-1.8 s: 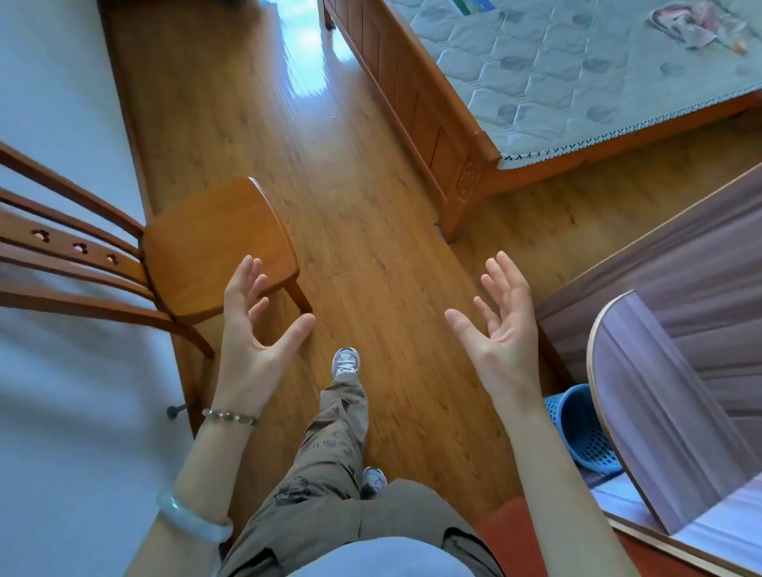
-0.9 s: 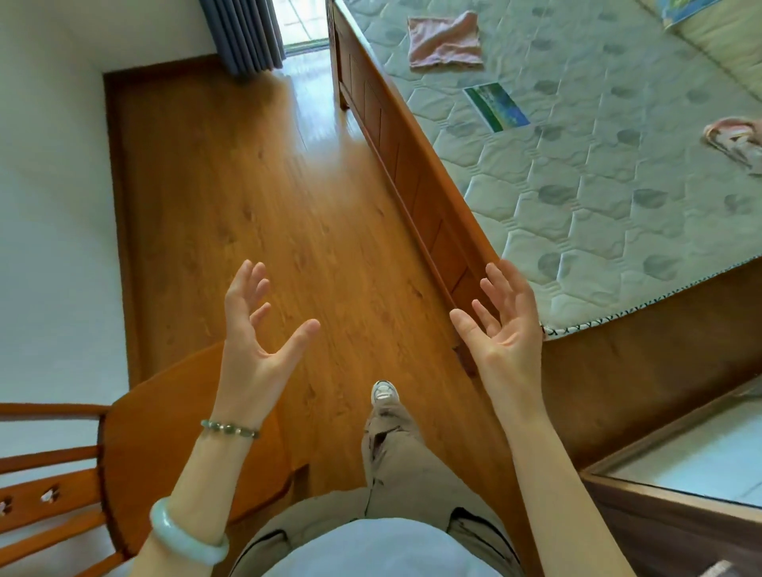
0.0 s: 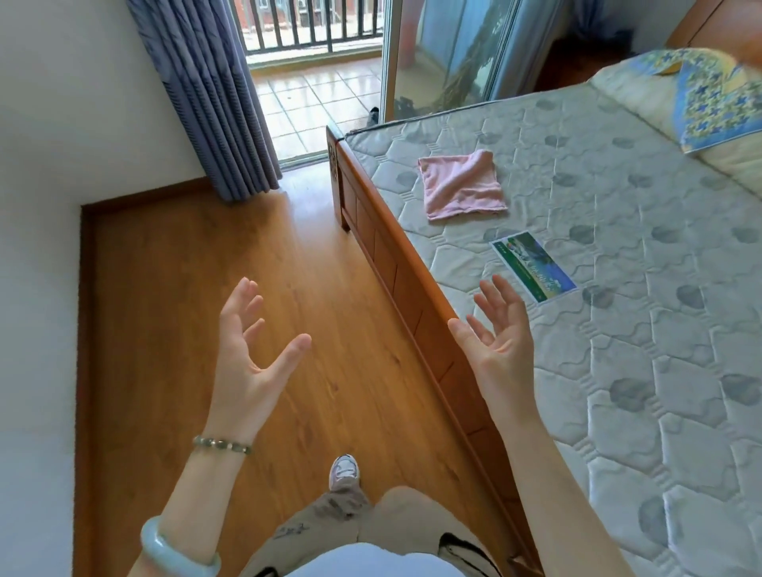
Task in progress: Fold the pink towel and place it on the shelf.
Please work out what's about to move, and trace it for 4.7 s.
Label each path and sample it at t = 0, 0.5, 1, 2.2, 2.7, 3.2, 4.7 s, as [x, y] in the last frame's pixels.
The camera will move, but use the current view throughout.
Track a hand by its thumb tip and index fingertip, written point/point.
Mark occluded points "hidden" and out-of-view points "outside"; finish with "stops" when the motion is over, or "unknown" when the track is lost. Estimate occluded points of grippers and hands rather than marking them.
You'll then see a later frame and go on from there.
pink towel: [461, 186] [461, 186] [461, 186] [461, 186] [461, 186] [462, 184] [497, 104]
left hand: [312, 336]/[256, 275] [297, 165]/[263, 130] [346, 66]/[328, 43] [427, 63]/[443, 52] [430, 139]/[441, 136] [406, 168]/[424, 171] [492, 27]/[497, 31]
right hand: [448, 319]/[489, 271] [394, 165]/[421, 137] [408, 86]/[432, 63] [458, 80]/[482, 70] [449, 172]/[457, 173] [422, 221]/[432, 218] [558, 77]/[560, 79]

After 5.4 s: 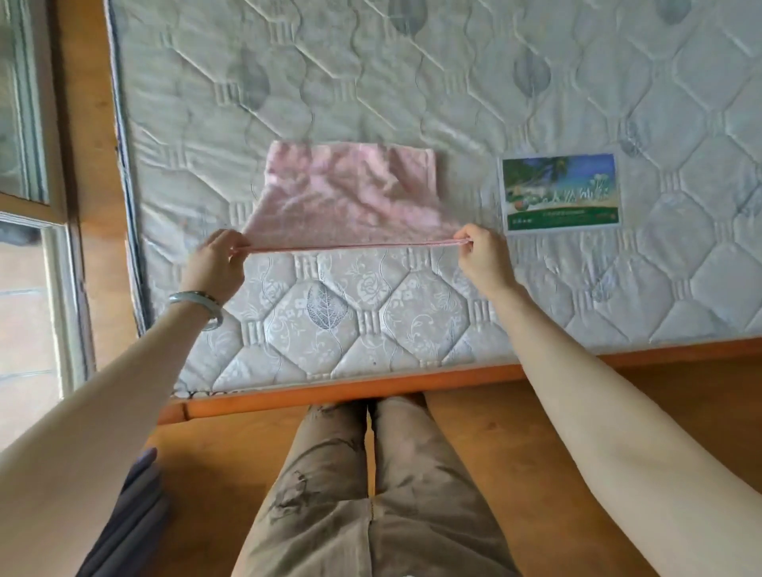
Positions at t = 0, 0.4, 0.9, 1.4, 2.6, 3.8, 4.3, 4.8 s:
pink towel: [352, 200] [353, 287] [351, 262] [351, 260] [352, 263] [388, 237] [401, 262] [398, 262]
left hand: [241, 248]/[244, 244] [263, 360]/[266, 364] [264, 249]/[266, 248] [266, 214]/[272, 215] [302, 257]/[288, 230] [381, 252]/[381, 240] [400, 277]/[386, 237] [412, 280]/[396, 237]
right hand: [469, 245]/[458, 244] [452, 349]/[442, 354] [441, 259]/[439, 254] [439, 224]/[433, 223] [408, 254]/[419, 233] [371, 228]/[373, 244] [433, 263]/[433, 259] [410, 256]/[409, 233]

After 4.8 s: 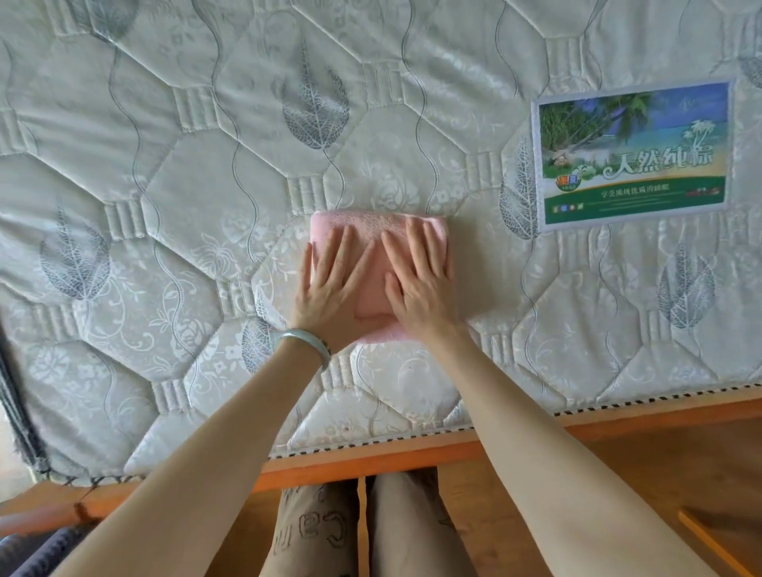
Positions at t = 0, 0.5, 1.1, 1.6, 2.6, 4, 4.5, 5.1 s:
pink towel: [377, 274] [378, 269] [376, 262] [397, 229] outside outside outside outside
left hand: [394, 312]/[368, 243] [373, 294]/[364, 242] [353, 283]/[338, 292] [352, 339]/[328, 290] unknown
right hand: [391, 271]/[389, 235] [388, 273]/[401, 232] [409, 285]/[419, 288] [493, 353]/[500, 328] unknown

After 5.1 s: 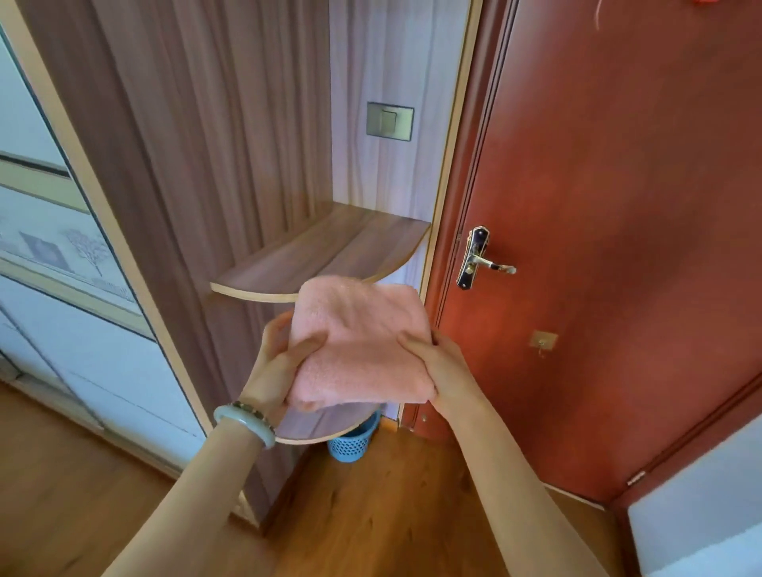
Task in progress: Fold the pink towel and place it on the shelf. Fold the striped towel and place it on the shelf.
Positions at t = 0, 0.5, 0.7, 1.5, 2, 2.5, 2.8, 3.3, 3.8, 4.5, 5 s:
pink towel: [360, 341] [293, 279] [275, 284] [257, 300] [271, 269] [271, 269] hidden hidden hidden hidden hidden
left hand: [325, 328]/[304, 307] [276, 238]/[249, 220] [267, 241]/[238, 229] [287, 232]/[254, 236] [80, 345]/[8, 336] outside outside outside outside outside outside
right hand: [397, 335]/[403, 328] [325, 235]/[327, 237] [309, 230]/[310, 231] [290, 242]/[274, 225] [145, 325]/[90, 287] outside outside outside outside outside outside

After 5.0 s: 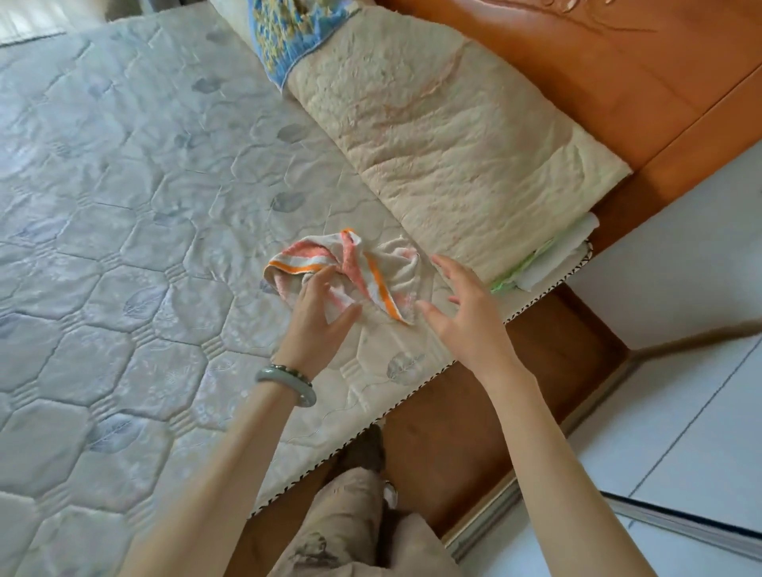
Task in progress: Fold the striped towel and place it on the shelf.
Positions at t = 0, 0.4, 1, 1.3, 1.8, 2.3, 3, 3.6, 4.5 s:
white towel with orange and coral stripes: [345, 274] [345, 274] [345, 274] [344, 271] [335, 247] [306, 160] [309, 159] [296, 185] [328, 297]
left hand: [359, 302]/[346, 271] [345, 243]/[323, 230] [322, 256]/[324, 254] [319, 264]/[318, 269] [288, 261]/[291, 259] [199, 185]/[200, 187] [190, 147]/[189, 157] [241, 248]/[240, 248] [289, 345]/[286, 347]
right hand: [416, 299]/[427, 250] [398, 227]/[399, 200] [378, 229]/[371, 232] [361, 240]/[357, 237] [358, 203]/[360, 197] [363, 97]/[372, 91] [361, 92]/[359, 79] [358, 152]/[356, 150] [380, 265]/[374, 267]

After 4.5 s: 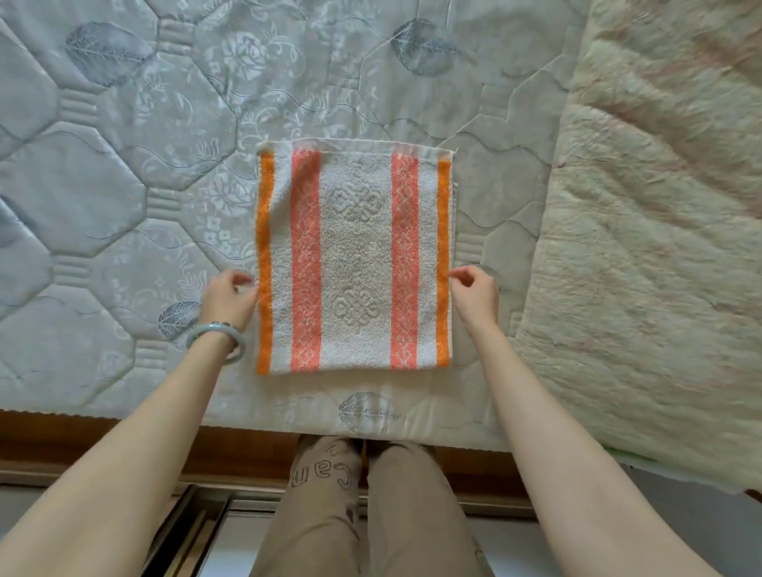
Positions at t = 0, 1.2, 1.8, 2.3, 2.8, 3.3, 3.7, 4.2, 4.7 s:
white towel with orange and coral stripes: [355, 257] [356, 274] [356, 276] [353, 279] [378, 157] [399, 165] [443, 57] [371, 313] [366, 289]
left hand: [254, 288]/[252, 282] [274, 187]/[274, 179] [273, 195]/[264, 180] [217, 204]/[219, 196] outside outside outside [263, 398]/[258, 395] [261, 294]/[258, 283]
right hand: [453, 283]/[444, 275] [448, 197]/[450, 185] [448, 196]/[451, 187] [493, 200]/[486, 190] outside/[754, 76] outside outside [487, 385]/[476, 375] [475, 282]/[466, 275]

